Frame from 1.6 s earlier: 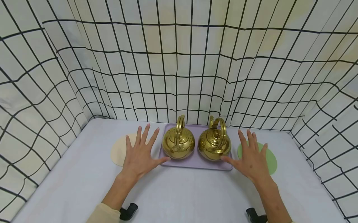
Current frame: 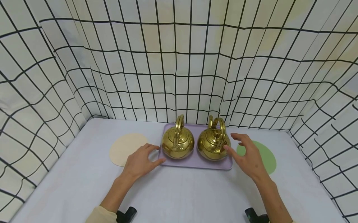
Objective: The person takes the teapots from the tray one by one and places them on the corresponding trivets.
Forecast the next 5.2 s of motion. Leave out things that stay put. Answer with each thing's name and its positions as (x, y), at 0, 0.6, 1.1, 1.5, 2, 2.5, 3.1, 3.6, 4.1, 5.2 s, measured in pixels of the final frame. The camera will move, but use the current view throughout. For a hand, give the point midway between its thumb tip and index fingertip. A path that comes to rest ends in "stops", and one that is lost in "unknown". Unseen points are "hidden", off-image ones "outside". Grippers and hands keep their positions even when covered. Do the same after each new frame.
right hand: (221, 141) (220, 139) (217, 139) (217, 138) (215, 137) (215, 137) (215, 136) (216, 136) (217, 135) (222, 133)

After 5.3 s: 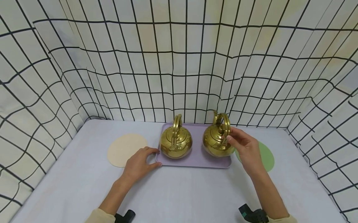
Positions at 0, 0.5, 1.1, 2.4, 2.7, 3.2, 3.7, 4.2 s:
gold metal teapot: (218, 139) (221, 139) (225, 139) (230, 140) (232, 141) (235, 143) (237, 144) (240, 144)
right hand: (220, 132) (223, 131) (226, 131) (232, 133) (234, 133) (237, 134) (240, 135) (243, 136)

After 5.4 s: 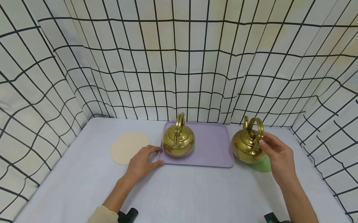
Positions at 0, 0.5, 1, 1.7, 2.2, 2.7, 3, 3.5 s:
gold metal teapot: (248, 145) (250, 146) (251, 147) (252, 147) (253, 147) (257, 147) (259, 147) (260, 148)
right hand: (251, 136) (253, 138) (255, 138) (256, 138) (258, 138) (262, 138) (263, 139) (266, 139)

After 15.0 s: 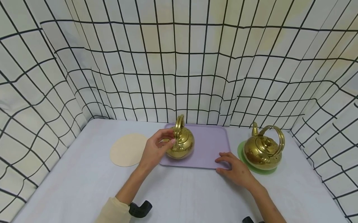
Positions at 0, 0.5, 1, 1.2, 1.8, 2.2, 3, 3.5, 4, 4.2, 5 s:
gold metal teapot: (178, 141) (178, 141) (178, 141) (178, 141) (179, 141) (179, 141) (178, 142) (176, 140) (173, 139) (172, 140) (168, 139)
left hand: (168, 136) (170, 136) (170, 134) (170, 133) (170, 132) (171, 133) (170, 133) (167, 131) (164, 130) (163, 129) (157, 128)

